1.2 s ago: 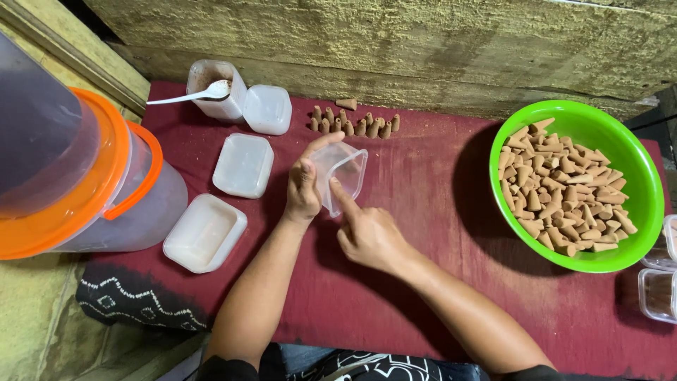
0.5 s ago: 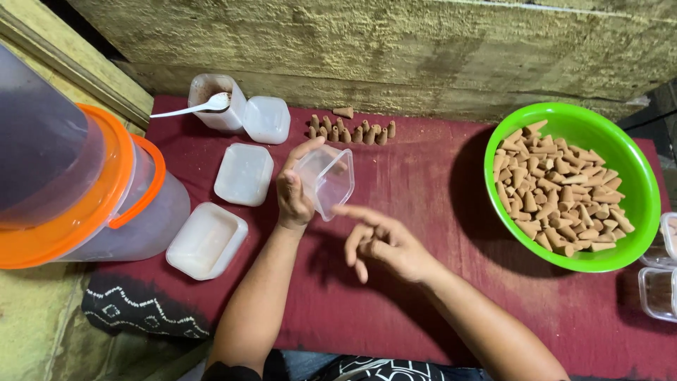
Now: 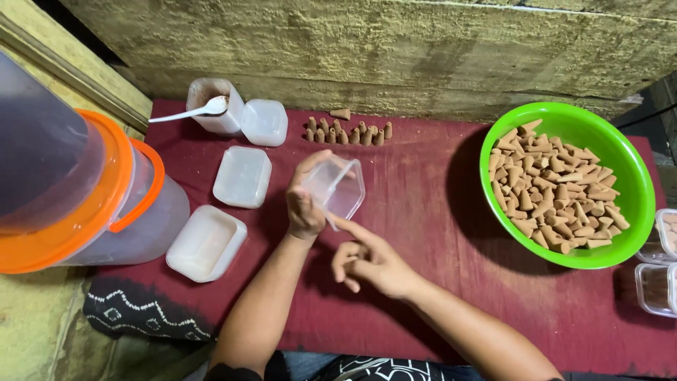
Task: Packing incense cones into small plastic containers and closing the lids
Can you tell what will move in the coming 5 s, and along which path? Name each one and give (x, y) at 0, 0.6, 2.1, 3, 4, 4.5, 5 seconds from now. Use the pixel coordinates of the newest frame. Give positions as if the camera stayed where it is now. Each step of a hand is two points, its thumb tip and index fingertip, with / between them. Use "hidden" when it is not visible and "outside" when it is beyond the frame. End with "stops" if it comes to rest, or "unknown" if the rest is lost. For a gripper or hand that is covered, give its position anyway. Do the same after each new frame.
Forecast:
clear empty plastic container: (335, 188) (400, 203) (411, 220) (428, 212) (422, 198) (406, 196) (403, 192)
left hand: (290, 190)/(323, 150) (352, 172)/(388, 153) (390, 276)/(423, 244) (377, 222)/(415, 182) (384, 211)/(375, 219) (387, 231)/(389, 223) (405, 235)/(405, 215)
right hand: (346, 268)/(328, 217) (406, 248)/(416, 161) (430, 259)/(428, 178) (470, 241)/(417, 159) (455, 178)/(398, 162) (450, 174)/(386, 178) (440, 177)/(421, 149)

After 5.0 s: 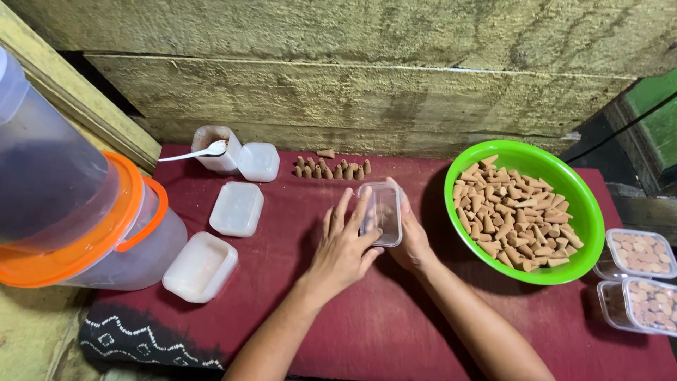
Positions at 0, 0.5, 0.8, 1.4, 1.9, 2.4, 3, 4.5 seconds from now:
clear empty plastic container: (379, 214) (384, 210) (395, 215) (364, 201) (348, 226) (348, 216) (345, 217) (362, 232)
left hand: (381, 251)/(380, 232) (368, 231)/(372, 209) (353, 205)/(361, 202) (343, 186)/(357, 175) (346, 203)/(362, 208) (335, 195)/(355, 183) (310, 196)/(350, 184) (327, 218)/(331, 211)
right hand: (411, 200)/(395, 177) (409, 197)/(389, 174) (407, 200)/(377, 197) (391, 209)/(387, 203) (384, 219)/(366, 213) (366, 260)/(350, 219) (353, 277)/(334, 232) (371, 253)/(378, 228)

